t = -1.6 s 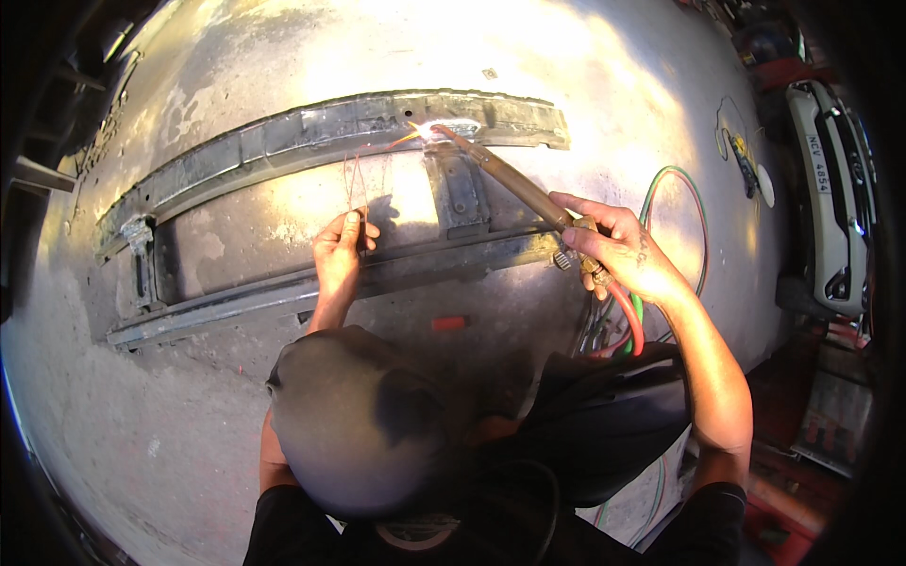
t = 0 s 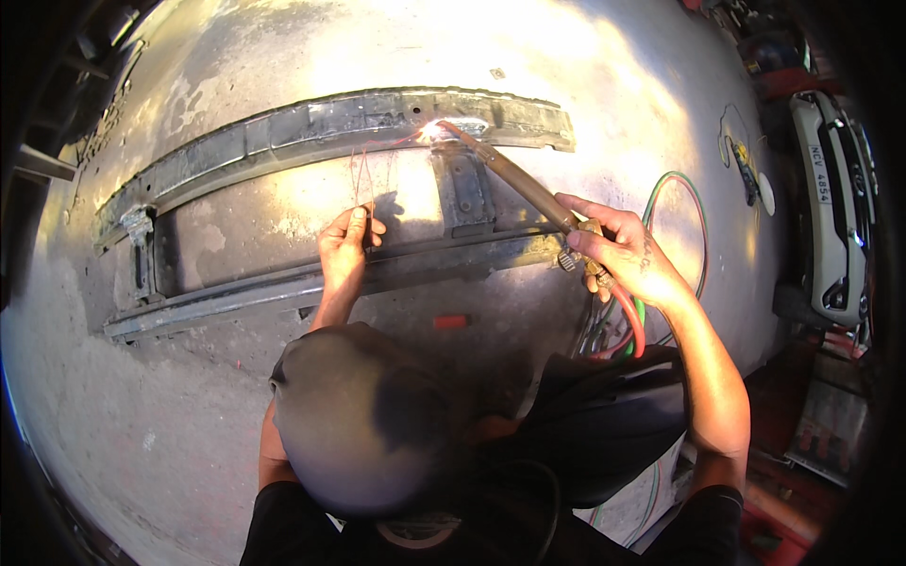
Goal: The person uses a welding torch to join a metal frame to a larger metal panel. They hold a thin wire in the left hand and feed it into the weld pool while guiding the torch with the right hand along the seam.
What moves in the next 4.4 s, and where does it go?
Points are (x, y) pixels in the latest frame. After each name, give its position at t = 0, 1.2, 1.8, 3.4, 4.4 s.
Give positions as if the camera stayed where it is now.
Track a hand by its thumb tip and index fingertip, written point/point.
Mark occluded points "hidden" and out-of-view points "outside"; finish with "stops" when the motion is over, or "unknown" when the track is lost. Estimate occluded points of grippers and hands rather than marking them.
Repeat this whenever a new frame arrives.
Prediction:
right hand: (575, 239)/(558, 205) (574, 240)/(559, 205) (575, 241)/(559, 206) (572, 243)/(559, 206) (589, 281)/(568, 210)

